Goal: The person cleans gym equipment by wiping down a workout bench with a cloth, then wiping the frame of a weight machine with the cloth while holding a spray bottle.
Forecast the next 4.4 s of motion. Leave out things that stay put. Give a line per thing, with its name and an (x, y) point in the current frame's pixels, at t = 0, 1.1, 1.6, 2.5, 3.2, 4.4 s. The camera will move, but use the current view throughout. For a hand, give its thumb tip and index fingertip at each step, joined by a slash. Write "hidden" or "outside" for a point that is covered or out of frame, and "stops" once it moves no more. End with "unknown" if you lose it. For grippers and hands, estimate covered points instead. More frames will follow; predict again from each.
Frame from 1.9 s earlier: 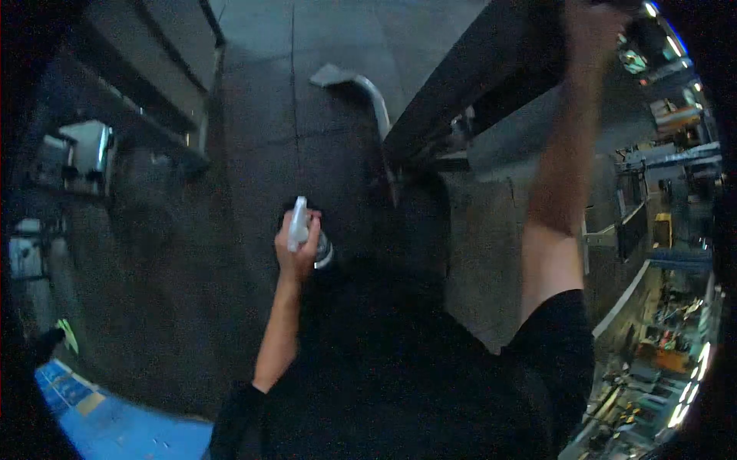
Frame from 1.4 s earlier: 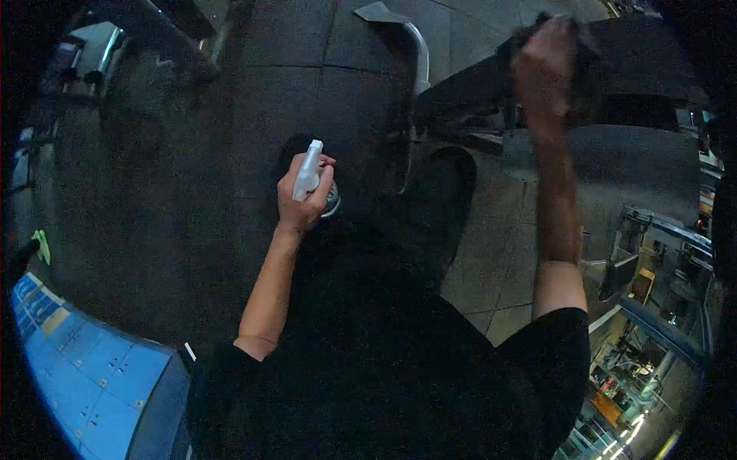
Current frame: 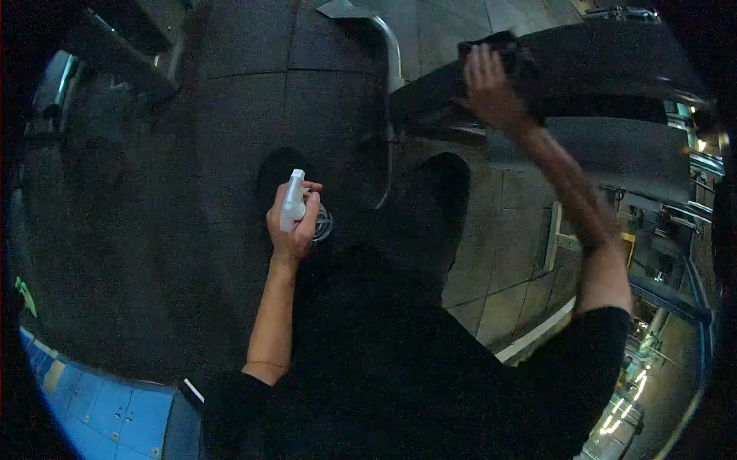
clear spray bottle with white trigger: (306, 210) (358, 157) (348, 166) (572, 106) hidden hidden
dark cleaning cloth: (502, 69) hidden (580, 72) (603, 67) hidden hidden
left hand: (313, 193)/(311, 186) (358, 133)/(353, 124) (352, 139)/(347, 131) (583, 88)/(575, 78) unknown

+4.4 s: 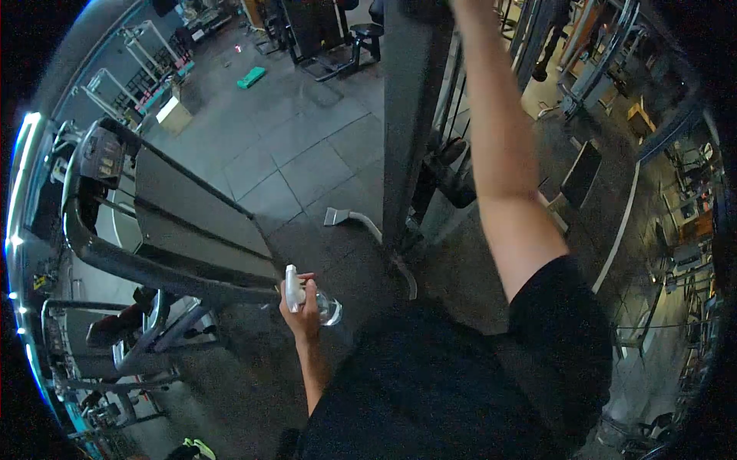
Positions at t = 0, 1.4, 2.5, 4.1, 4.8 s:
clear spray bottle with white trigger: (312, 300) (349, 274) (340, 280) hidden (328, 291)
dark cleaning cloth: (424, 11) outside (426, 26) hidden (420, 124)
left hand: (309, 281)/(305, 274) (346, 252)/(343, 250) (338, 260)/(328, 259) unknown

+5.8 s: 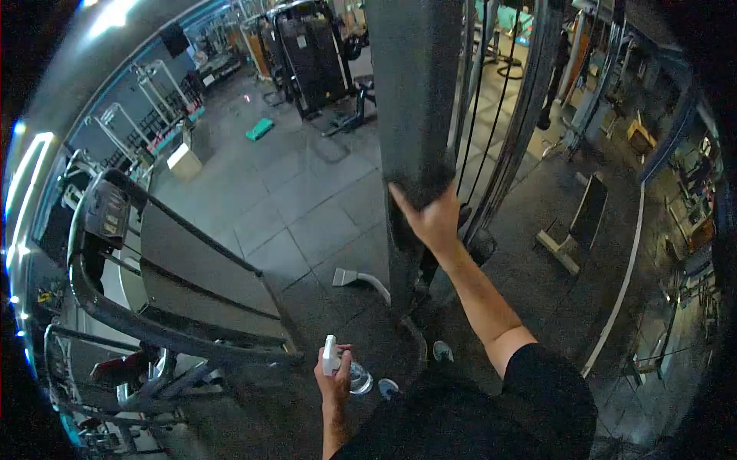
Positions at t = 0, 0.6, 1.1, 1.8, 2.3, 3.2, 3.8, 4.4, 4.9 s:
clear spray bottle with white trigger: (347, 369) (332, 359) (331, 359) (330, 360) (338, 353) (328, 374) (335, 363) (331, 370) (327, 376)
dark cleaning cloth: (419, 193) outside (425, 108) (416, 220) outside (417, 252) (424, 92) (419, 137) (415, 170)
left hand: (346, 351)/(343, 346) (327, 339)/(326, 339) unknown
right hand: (390, 194)/(421, 162) outside unknown

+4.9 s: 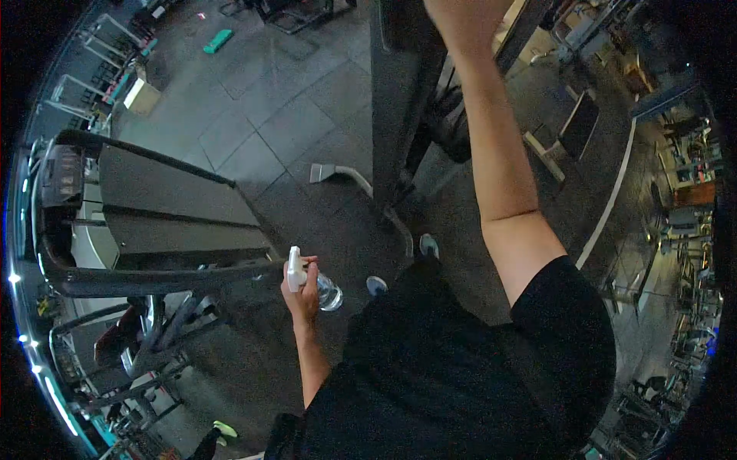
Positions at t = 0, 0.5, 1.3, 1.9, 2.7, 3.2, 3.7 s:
clear spray bottle with white trigger: (314, 284) (321, 302) (428, 220) (489, 257) (505, 230) (558, 179) (556, 147)
dark cleaning cloth: (412, 23) (395, 155) (540, 144) (535, 140) (555, 129) (582, 111) (585, 110)
left hand: (312, 265)/(308, 259) (319, 284)/(317, 281) (429, 200)/(424, 193) (489, 238)/(482, 232) (501, 210)/(493, 207) (554, 160)/(548, 159) (554, 132)/(548, 130)
right hand: outside (379, 157)/(409, 137) (581, 146)/(557, 130) (567, 123)/(541, 108) (577, 110)/(557, 104) (598, 100)/(582, 92) (600, 105)/(584, 95)

